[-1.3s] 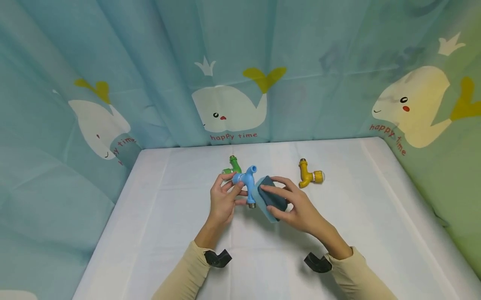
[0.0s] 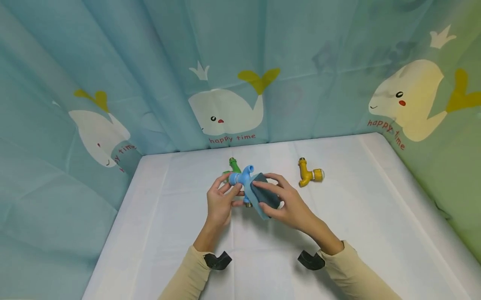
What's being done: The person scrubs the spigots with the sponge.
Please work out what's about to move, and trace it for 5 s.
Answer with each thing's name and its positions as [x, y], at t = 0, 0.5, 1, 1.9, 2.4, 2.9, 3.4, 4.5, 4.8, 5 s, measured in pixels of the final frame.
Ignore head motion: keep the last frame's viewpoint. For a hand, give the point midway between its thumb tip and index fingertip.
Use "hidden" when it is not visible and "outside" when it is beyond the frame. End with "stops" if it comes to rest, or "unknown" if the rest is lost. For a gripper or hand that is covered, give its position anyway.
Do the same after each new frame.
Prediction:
blue spigot: [244, 179] [242, 179] [242, 177] [247, 185] [251, 189] [251, 190] [250, 191] [252, 187] stops
blue sponge with dark scouring side: [262, 195] [261, 196] [262, 194] [265, 184] [268, 177] [269, 183] [268, 193] [282, 180] [281, 173] [274, 178]
left hand: [237, 179] [233, 179] [231, 177] [240, 182] [245, 185] [243, 185] [245, 188] [241, 184] [244, 184] [246, 185]
right hand: [257, 195] [255, 192] [258, 202] [264, 181] [265, 181] [264, 188] [268, 189] [275, 186] [274, 183] [271, 184]

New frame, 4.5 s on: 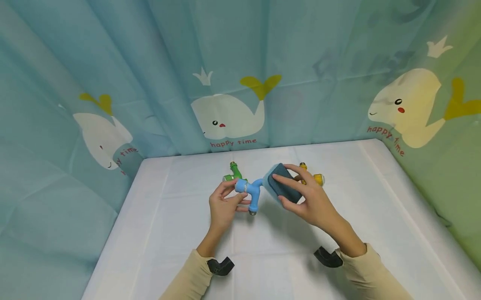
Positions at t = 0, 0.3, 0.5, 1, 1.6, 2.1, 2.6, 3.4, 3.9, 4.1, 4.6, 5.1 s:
blue spigot: [253, 191] [255, 191] [255, 193] [259, 193] [265, 186] [277, 172] stops
green spigot: [235, 173] [235, 173] [235, 173] [235, 173] [235, 173] [235, 173] [235, 173] [235, 176] [235, 173] [233, 173] [251, 189] [254, 195]
blue sponge with dark scouring side: [283, 184] [282, 177] [274, 182] [278, 190] [280, 207] [320, 201] [320, 204] [318, 209] [319, 213] [317, 213] [300, 205] [292, 201]
left hand: [242, 187] [245, 188] [247, 188] [249, 188] [253, 182] [267, 170] [268, 169] [237, 173] [239, 170] [237, 170] [246, 182] [252, 190]
right hand: [276, 190] [275, 187] [272, 188] [276, 189] [281, 201] [320, 195] [320, 199] [318, 203] [318, 207] [316, 207] [299, 200] [292, 197]

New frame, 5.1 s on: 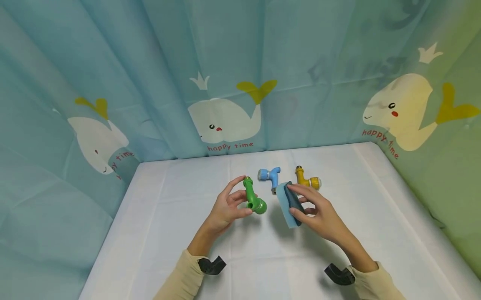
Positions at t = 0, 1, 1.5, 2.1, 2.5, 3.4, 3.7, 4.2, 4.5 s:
green spigot: [253, 198] [249, 192] [250, 194] [252, 202] [255, 204] [245, 193] [247, 195] [252, 204] [252, 204]
blue sponge with dark scouring side: [289, 204] [268, 198] [272, 199] [267, 197] [268, 190] [270, 198] [270, 196] [265, 188] [266, 186]
right hand: [289, 200] [264, 201] [267, 200] [263, 199] [263, 197] [261, 205] [262, 201] [260, 194] [260, 188]

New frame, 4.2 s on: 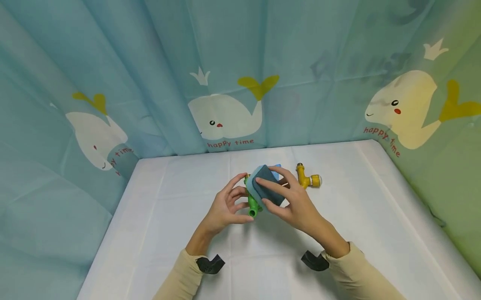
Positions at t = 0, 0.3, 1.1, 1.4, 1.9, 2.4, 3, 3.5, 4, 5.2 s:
green spigot: [253, 202] [253, 202] [255, 205] [253, 204] [247, 196] [241, 184] [243, 191] [252, 202] [251, 205] [246, 206]
blue sponge with dark scouring side: [266, 186] [267, 184] [267, 184] [266, 184] [269, 191] [261, 201] [269, 195] [268, 190] [268, 188] [265, 205]
left hand: [249, 195] [249, 197] [250, 199] [249, 197] [242, 191] [240, 187] [240, 187] [252, 198] stops
right hand: [261, 192] [261, 185] [264, 184] [263, 187] [261, 195] [258, 202] [263, 198] [263, 196] [263, 200] [264, 214]

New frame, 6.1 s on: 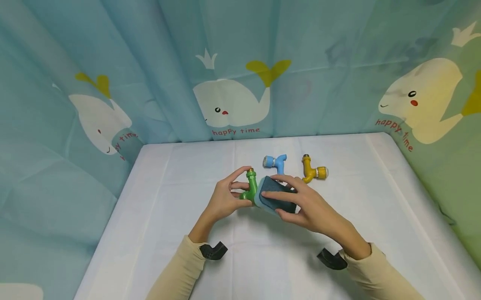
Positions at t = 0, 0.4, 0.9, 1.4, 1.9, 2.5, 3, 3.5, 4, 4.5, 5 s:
green spigot: [251, 190] [251, 198] [257, 200] [259, 197] [258, 201] [261, 201] [261, 202] [262, 203] [258, 190] [246, 180] [246, 181]
blue sponge with dark scouring side: [275, 197] [271, 192] [275, 182] [283, 175] [281, 186] [280, 183] [281, 189] [284, 182] [271, 182] [277, 194] [281, 197]
left hand: [253, 185] [258, 189] [259, 192] [257, 196] [255, 207] [260, 207] [260, 207] [260, 207] [258, 191] [245, 174] [242, 175]
right hand: [270, 206] [268, 202] [267, 196] [279, 176] [281, 176] [282, 176] [282, 177] [283, 175] [272, 181] [276, 190] [280, 192]

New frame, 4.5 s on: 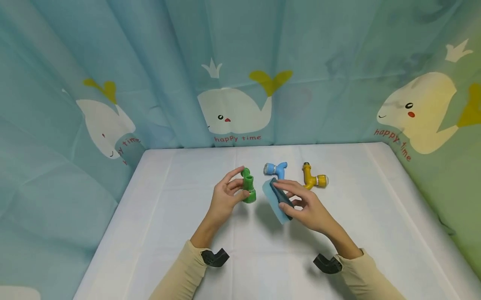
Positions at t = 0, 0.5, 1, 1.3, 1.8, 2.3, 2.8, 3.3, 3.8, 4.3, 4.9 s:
green spigot: [248, 186] [247, 186] [246, 187] [247, 189] [253, 190] [262, 193] [262, 190] [254, 189] [256, 200] [259, 193] [249, 180]
blue sponge with dark scouring side: [278, 200] [282, 203] [286, 203] [287, 203] [287, 203] [290, 201] [286, 194] [273, 187] [270, 186] [278, 177] [266, 191]
left hand: [247, 180] [243, 181] [239, 177] [228, 174] [240, 179] [245, 182] [251, 184] [256, 186] [257, 190] [256, 192] [250, 184]
right hand: [277, 196] [281, 198] [287, 198] [287, 198] [288, 198] [289, 196] [284, 191] [268, 190] [267, 192] [270, 186] [264, 191]

